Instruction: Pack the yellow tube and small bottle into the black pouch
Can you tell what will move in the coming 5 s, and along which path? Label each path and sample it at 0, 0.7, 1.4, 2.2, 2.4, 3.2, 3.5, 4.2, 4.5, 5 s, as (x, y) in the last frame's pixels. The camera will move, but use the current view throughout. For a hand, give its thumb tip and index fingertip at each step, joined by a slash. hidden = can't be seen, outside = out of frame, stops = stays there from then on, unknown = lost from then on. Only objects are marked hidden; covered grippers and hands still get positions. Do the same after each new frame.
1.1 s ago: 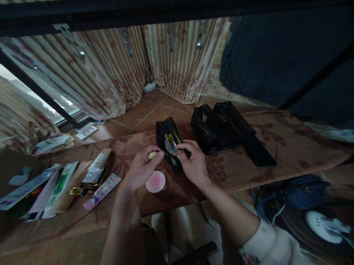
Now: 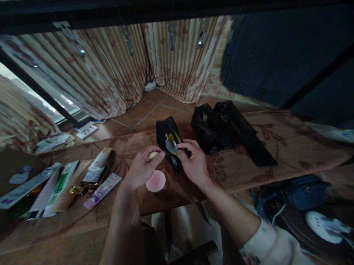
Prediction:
small pale yellow jar: (153, 155) (154, 155) (154, 155) (157, 159) (159, 161) (148, 151) (150, 152) (152, 153) (149, 154) (146, 160)
left hand: (164, 153)/(164, 155) (165, 153)/(164, 156) (164, 154)/(164, 156) (167, 166)/(164, 157) (162, 168)/(165, 157) (160, 152)/(155, 153) (162, 154)/(157, 154) (163, 157)/(157, 156) (161, 156)/(155, 157) (156, 163)/(150, 165)
right hand: (181, 151)/(176, 147) (181, 151)/(176, 147) (181, 152)/(175, 147) (181, 151)/(176, 147) (181, 152)/(175, 148) (181, 151)/(176, 148) (180, 152)/(176, 149) (180, 152)/(176, 149) (184, 155)/(184, 146) (190, 209)/(189, 204)

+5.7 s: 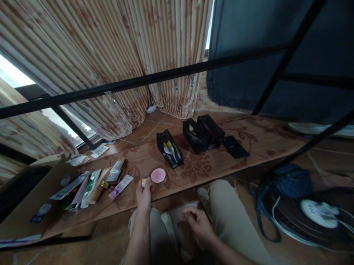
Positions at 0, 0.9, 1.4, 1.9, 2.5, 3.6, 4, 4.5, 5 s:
small pale yellow jar: (145, 182) (176, 199) (171, 188) (172, 181) stops
left hand: (151, 179)/(149, 180) (174, 201)/(177, 194) (168, 190)/(172, 186) (170, 184)/(170, 178) (171, 184)/(168, 175) (170, 184)/(168, 177) (169, 183)/(167, 174) (171, 183)/(168, 174) (172, 184)/(168, 179)
right hand: (184, 214)/(181, 217) (185, 205)/(177, 194) (170, 197)/(168, 185) (171, 190)/(170, 177) (172, 185)/(171, 176) (174, 182)/(170, 178) stops

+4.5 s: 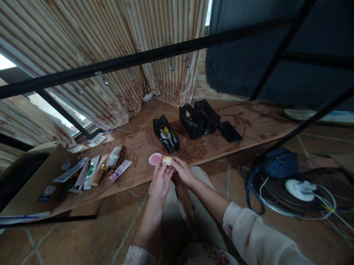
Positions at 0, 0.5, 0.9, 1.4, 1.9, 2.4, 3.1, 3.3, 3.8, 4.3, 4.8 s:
right hand: (170, 161)/(167, 161) (170, 162)/(166, 162) (170, 161)/(166, 161) (170, 162)/(167, 162) (170, 165)/(167, 159) (170, 166)/(166, 160) (170, 163)/(171, 160) (169, 163)/(170, 162) (170, 161)/(171, 160) (170, 161)/(174, 164) (168, 165)/(174, 163)

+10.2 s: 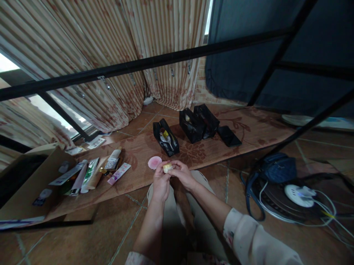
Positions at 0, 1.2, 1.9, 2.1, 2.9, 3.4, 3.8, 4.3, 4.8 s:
right hand: (168, 172)/(170, 166) (167, 170)/(169, 166) (168, 169)/(169, 166) (168, 169)/(169, 166) (170, 165)/(170, 165) stops

